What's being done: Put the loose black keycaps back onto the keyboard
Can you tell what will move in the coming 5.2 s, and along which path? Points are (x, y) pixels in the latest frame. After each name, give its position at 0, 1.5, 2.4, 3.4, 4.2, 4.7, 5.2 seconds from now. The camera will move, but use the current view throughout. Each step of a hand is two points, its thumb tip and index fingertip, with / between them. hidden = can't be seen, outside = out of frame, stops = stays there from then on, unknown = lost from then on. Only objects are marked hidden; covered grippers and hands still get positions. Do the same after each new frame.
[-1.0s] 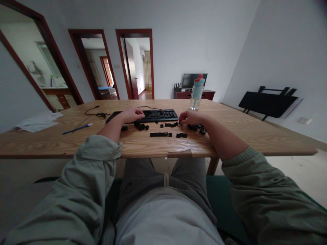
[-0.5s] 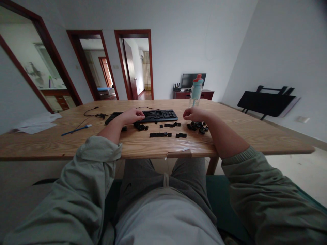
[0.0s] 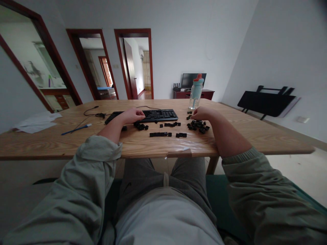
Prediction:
left hand: (146, 119)/(144, 119) (146, 119)/(145, 119) (147, 119)/(145, 120) (146, 119)/(145, 120) (150, 119)/(148, 120) (160, 120)/(159, 121) (157, 121)/(158, 121)
right hand: (191, 119)/(192, 119) (185, 123)/(189, 124) (185, 127)/(184, 125) (179, 122)/(179, 125) (179, 127)/(179, 124) (180, 129)/(179, 124) (176, 126)/(176, 124)

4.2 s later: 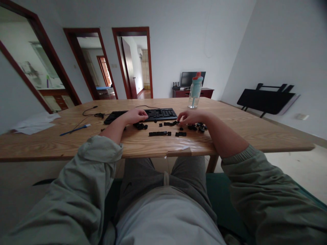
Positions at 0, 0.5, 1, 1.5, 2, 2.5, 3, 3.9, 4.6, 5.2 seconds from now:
black keycap: (175, 122) (175, 122) (175, 122) (173, 122) (173, 121) (173, 121) (168, 121) stops
left hand: (149, 118)/(148, 119) (159, 119)/(158, 120) (156, 121)/(157, 120) (153, 123)/(156, 121) (155, 124)/(156, 123) (156, 120)/(156, 120) (161, 122)/(160, 121) (165, 124)/(164, 121) (168, 126)/(168, 121) (170, 126)/(171, 118)
right hand: (179, 126)/(179, 123) (180, 128)/(178, 123) (175, 124)/(175, 123) (177, 127)/(174, 122) (176, 127)/(175, 123) (177, 127)/(175, 124) (172, 124)/(168, 120) (168, 123)/(169, 124) (171, 118)/(168, 119) (172, 118)/(171, 119)

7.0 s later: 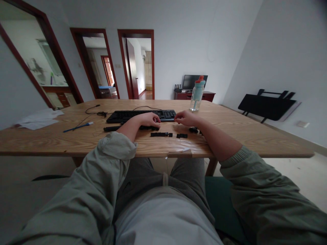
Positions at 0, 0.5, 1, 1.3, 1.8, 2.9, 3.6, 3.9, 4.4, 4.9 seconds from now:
right hand: (176, 121)/(175, 123) (177, 121)/(175, 123) (176, 121)/(175, 123) (176, 121)/(175, 123) (179, 124)/(179, 124) (183, 126)/(185, 123) (181, 125)/(183, 123) (177, 123)/(178, 122) stops

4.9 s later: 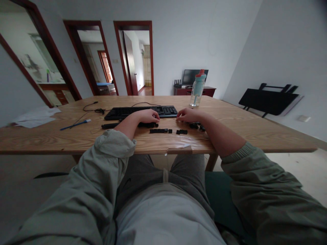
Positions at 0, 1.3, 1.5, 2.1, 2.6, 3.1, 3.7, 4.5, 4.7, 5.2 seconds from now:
right hand: (177, 120)/(177, 119) (177, 121)/(177, 120) (177, 120)/(177, 120) (181, 122)/(179, 120) (184, 121)/(180, 118) (180, 119)/(179, 118) (179, 117)/(178, 118) stops

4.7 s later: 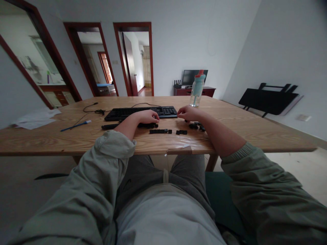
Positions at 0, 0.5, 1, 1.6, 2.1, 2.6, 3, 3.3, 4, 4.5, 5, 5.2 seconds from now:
black keycap: hidden (184, 122) (183, 121) (171, 113) (170, 114) (166, 116) (162, 122) stops
black keycap: hidden hidden hidden hidden hidden hidden hidden (185, 123) (182, 120) (176, 115) (173, 114) (171, 118)
left hand: (157, 123)/(158, 122) (158, 123)/(159, 122) (158, 123)/(159, 122) (169, 119)/(169, 113) (169, 118)/(168, 115) (165, 120)/(165, 118) (160, 125)/(162, 123) (160, 124)/(162, 122) (166, 122)/(166, 119) (175, 118)/(174, 119) (172, 118)/(172, 120) (172, 117)/(171, 121)
right hand: (178, 117)/(178, 118) (177, 117)/(178, 117) (180, 123)/(181, 122) (171, 115)/(172, 116) (171, 117)/(172, 113) (177, 116)/(177, 116) (178, 120)/(179, 120) (178, 121)/(180, 122) (173, 113)/(176, 114) (176, 103)/(175, 105) (179, 101)/(176, 103) (176, 108)/(174, 107)

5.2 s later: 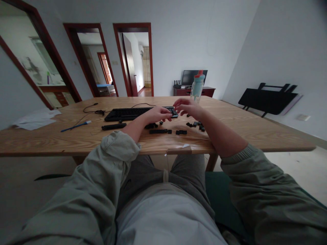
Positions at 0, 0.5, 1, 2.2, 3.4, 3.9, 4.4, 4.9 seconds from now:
black keycap: (171, 118) (168, 119) (167, 122) stops
black keycap: hidden (188, 124) (188, 123) (181, 120) (175, 125) stops
left hand: (172, 117)/(170, 121) (167, 121)/(167, 121) (166, 124)/(165, 124) (165, 121)/(166, 120) (169, 115)/(170, 115) stops
right hand: (176, 109)/(174, 107) (179, 116)/(178, 115) (188, 127)/(189, 123) (180, 120)/(178, 119) (178, 114)/(174, 113) (196, 115)/(191, 111) (189, 112)/(188, 114) (191, 117)/(189, 115)

